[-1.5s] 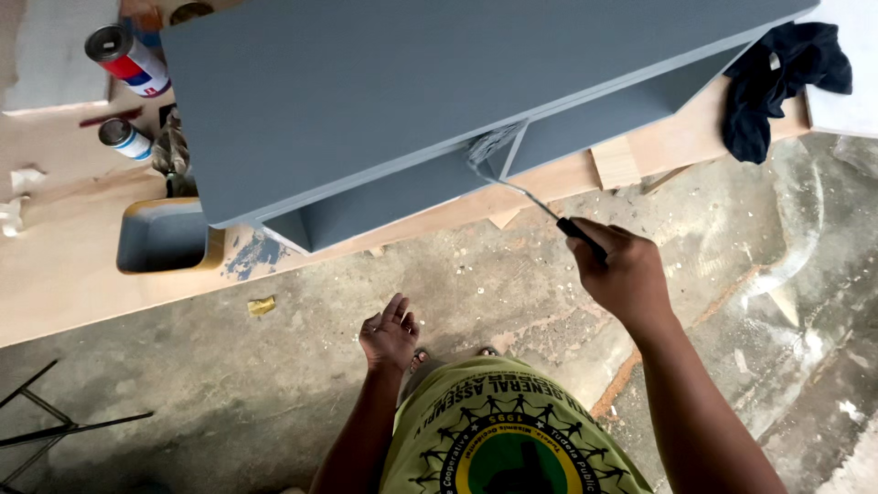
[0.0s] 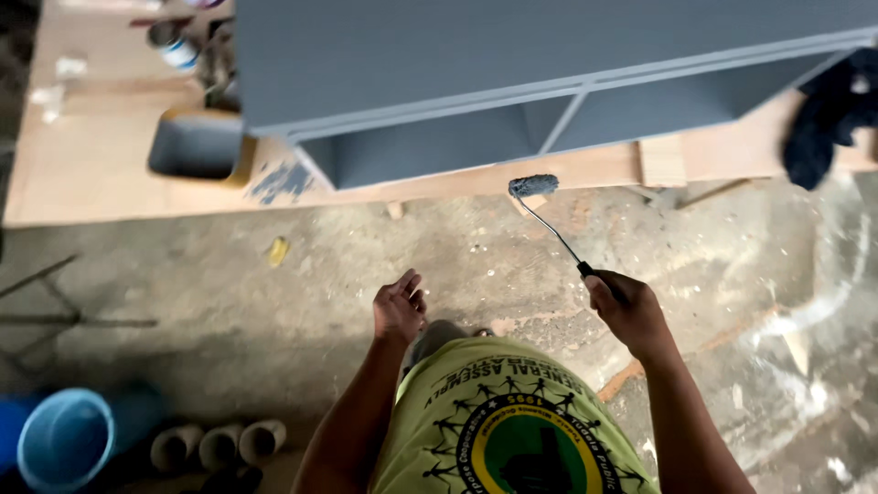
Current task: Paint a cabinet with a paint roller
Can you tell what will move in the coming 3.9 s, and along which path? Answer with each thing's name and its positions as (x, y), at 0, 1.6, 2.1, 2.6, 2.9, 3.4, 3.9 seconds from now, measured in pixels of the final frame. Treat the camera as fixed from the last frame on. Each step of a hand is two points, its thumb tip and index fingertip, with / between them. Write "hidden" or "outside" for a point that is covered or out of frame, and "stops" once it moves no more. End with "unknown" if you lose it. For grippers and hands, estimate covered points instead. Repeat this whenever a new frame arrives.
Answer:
small paint roller with black handle: (560, 239) (445, 119) (366, 150) (604, 108) (478, 133) (292, 165) (580, 113)
left hand: (399, 284)/(410, 271) (359, 350)/(365, 330) (386, 300)/(394, 288) (415, 268)/(418, 260) (401, 281)/(401, 273) (385, 294)/(387, 287) (403, 288)/(407, 279)
right hand: (591, 278)/(589, 302) (460, 86)/(459, 64) (406, 112)/(409, 96) (655, 75)/(658, 62) (529, 95)/(541, 98) (334, 122)/(345, 118) (638, 82)/(642, 77)

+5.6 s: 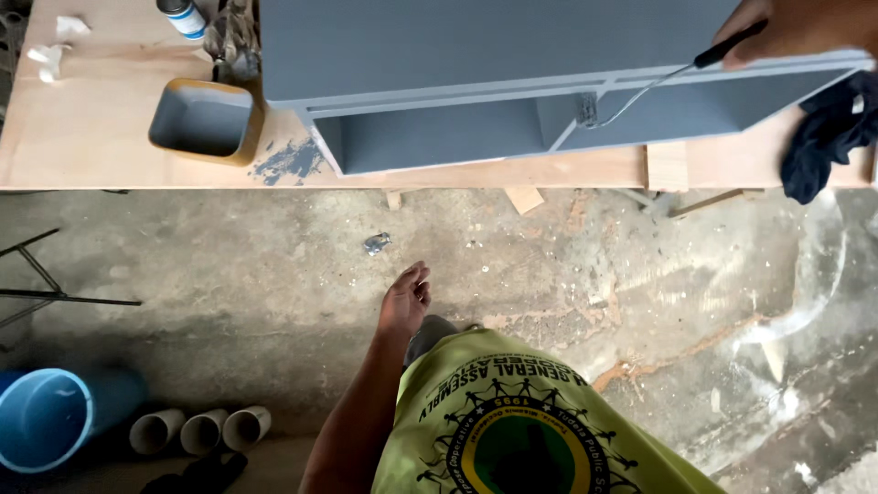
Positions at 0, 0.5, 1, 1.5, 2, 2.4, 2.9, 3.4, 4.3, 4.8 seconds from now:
small paint roller with black handle: (650, 88) (512, 185) (254, 186) (210, 91) (222, 96) (200, 99) (195, 114) (172, 102) (155, 101) (152, 98)
yellow paint tub: (206, 122) (206, 122) (206, 122) (206, 122) (207, 113) (187, 115) (154, 102) (155, 102) (174, 109) (172, 108)
left hand: (418, 272)/(421, 266) (387, 278)/(390, 274) (290, 291)/(297, 284) (212, 209)/(221, 214) (227, 157)/(234, 165) (182, 152)/(187, 158) (168, 155)/(172, 158) (171, 154)/(173, 159) (185, 157)/(188, 164) (181, 155)/(184, 163)
right hand: (711, 66)/(703, 51) (574, 180)/(558, 162) (310, 227)/(305, 214) (245, 108)/(258, 101) (249, 125)/(266, 121) (229, 125)/(247, 118) (218, 133)/(235, 134) (193, 100)/(216, 108) (175, 99)/(198, 107) (169, 86)/(197, 94)

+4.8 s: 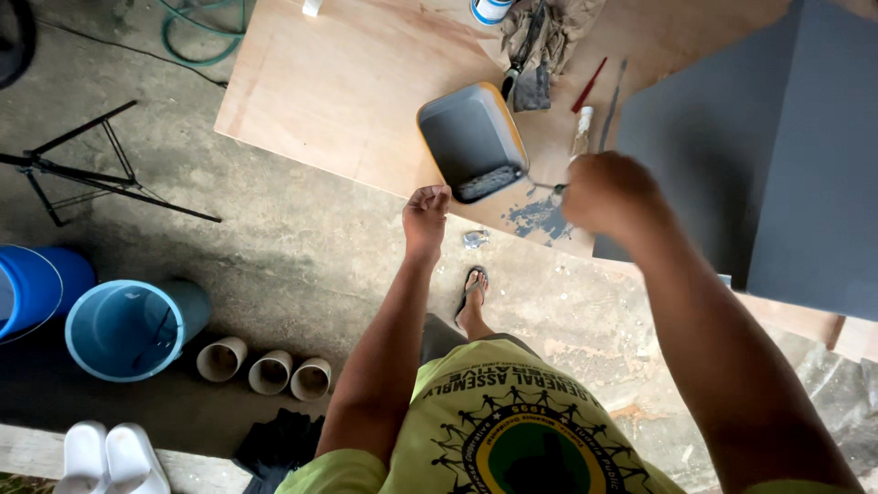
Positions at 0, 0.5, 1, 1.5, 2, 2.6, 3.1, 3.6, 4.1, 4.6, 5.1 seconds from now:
small paint roller with black handle: (525, 180) (525, 172) (533, 161) (540, 190) (537, 193) (513, 183) (537, 185) (548, 178) (404, 145) outside outside
left hand: (447, 185)/(444, 192) (446, 186)/(444, 193) (446, 186)/(446, 194) (446, 185)/(447, 193) (446, 184)/(445, 196) (448, 186)/(448, 199) (447, 187)/(450, 196) (427, 196)/(432, 193) (94, 240)/(117, 260) outside outside
right hand: (574, 194)/(583, 200) (570, 198)/(580, 202) (584, 198)/(591, 197) (595, 233)/(602, 240) (594, 226)/(598, 234) (562, 168)/(571, 164) (604, 182)/(608, 176) (601, 238)/(602, 227) (417, 243)/(423, 253) outside outside

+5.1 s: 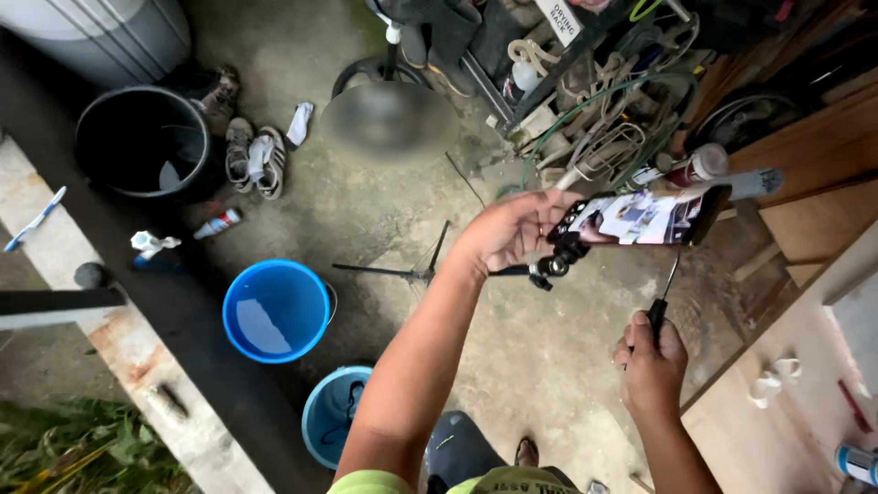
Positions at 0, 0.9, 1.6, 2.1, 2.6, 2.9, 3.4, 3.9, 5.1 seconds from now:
small paint roller with black handle: (676, 261) (683, 255) (693, 271) (683, 274) (701, 289) (700, 308) (755, 418) outside outside
smartphone: (642, 218) (615, 214) (615, 221) (632, 224) (624, 218) (616, 211) (616, 211) hidden hidden
left hand: (553, 201)/(579, 201) (560, 214)/(574, 200) (554, 199)/(576, 190) (599, 263)/(663, 193) (598, 255)/(665, 187) (600, 277)/(636, 153) outside/(810, 474) outside outside
right hand: (639, 317)/(635, 333) (652, 334)/(645, 336) (672, 341)/(662, 352) (665, 339)/(658, 344) (674, 360)/(665, 362) (673, 381)/(664, 383) outside/(727, 492) outside outside

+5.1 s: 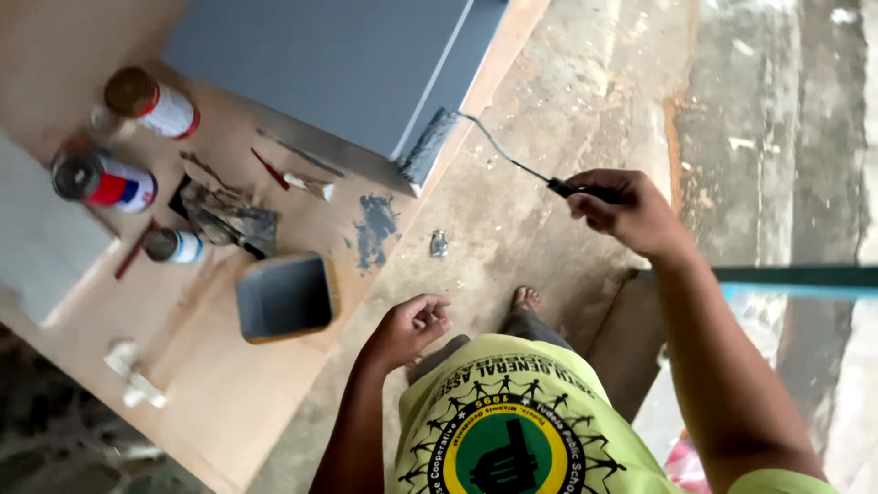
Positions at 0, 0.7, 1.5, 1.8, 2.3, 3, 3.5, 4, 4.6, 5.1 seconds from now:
small paint roller with black handle: (494, 148) (481, 145) (480, 137) (475, 166) (470, 171) (490, 204) (457, 224) (456, 215) (449, 230) (471, 170)
left hand: (446, 326)/(449, 306) (481, 312)/(474, 293) (484, 317)/(477, 298) (484, 321)/(476, 302) (481, 331)/(472, 311) (493, 325)/(487, 305) (440, 312)/(439, 295) (417, 309)/(420, 291) (413, 309)/(416, 291) (413, 296)/(417, 279)
right hand: (572, 201)/(563, 190) (551, 185)/(543, 177) (559, 174)/(548, 166) (532, 195)/(528, 190) (524, 201)/(520, 194) (526, 250)/(525, 228) (484, 276)/(484, 259) (473, 268)/(476, 251) (470, 281)/(471, 263) (489, 223)/(494, 210)

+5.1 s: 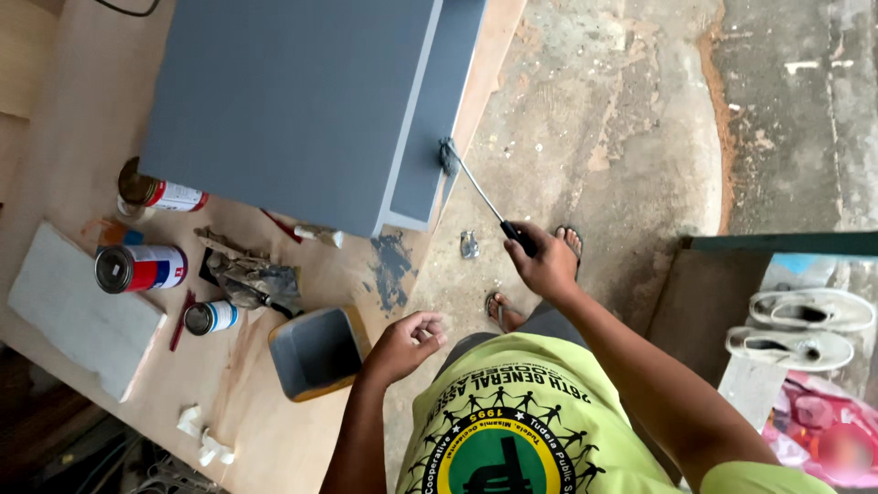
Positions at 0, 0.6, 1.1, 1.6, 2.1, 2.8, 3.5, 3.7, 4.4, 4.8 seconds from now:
small paint roller with black handle: (479, 192) (504, 107) (497, 154) (522, 33) (494, 163) (480, 192) (482, 233) (472, 255) (474, 258) (511, 230)
left hand: (440, 341)/(442, 319) (468, 296)/(467, 277) (479, 286)/(474, 271) (484, 284)/(481, 270) (476, 296)/(475, 277) (442, 360)/(443, 337) (439, 363)/(440, 340) (437, 366)/(439, 343) (441, 362)/(443, 338) (458, 347)/(459, 327)
right hand: (508, 246)/(512, 230) (529, 160)/(529, 141) (526, 198)/(527, 184) (544, 84)/(544, 73) (524, 211)/(526, 194) (503, 244)/(505, 228) (511, 284)/(510, 274) (509, 304)/(507, 297) (511, 305)/(507, 297) (549, 289)/(543, 276)

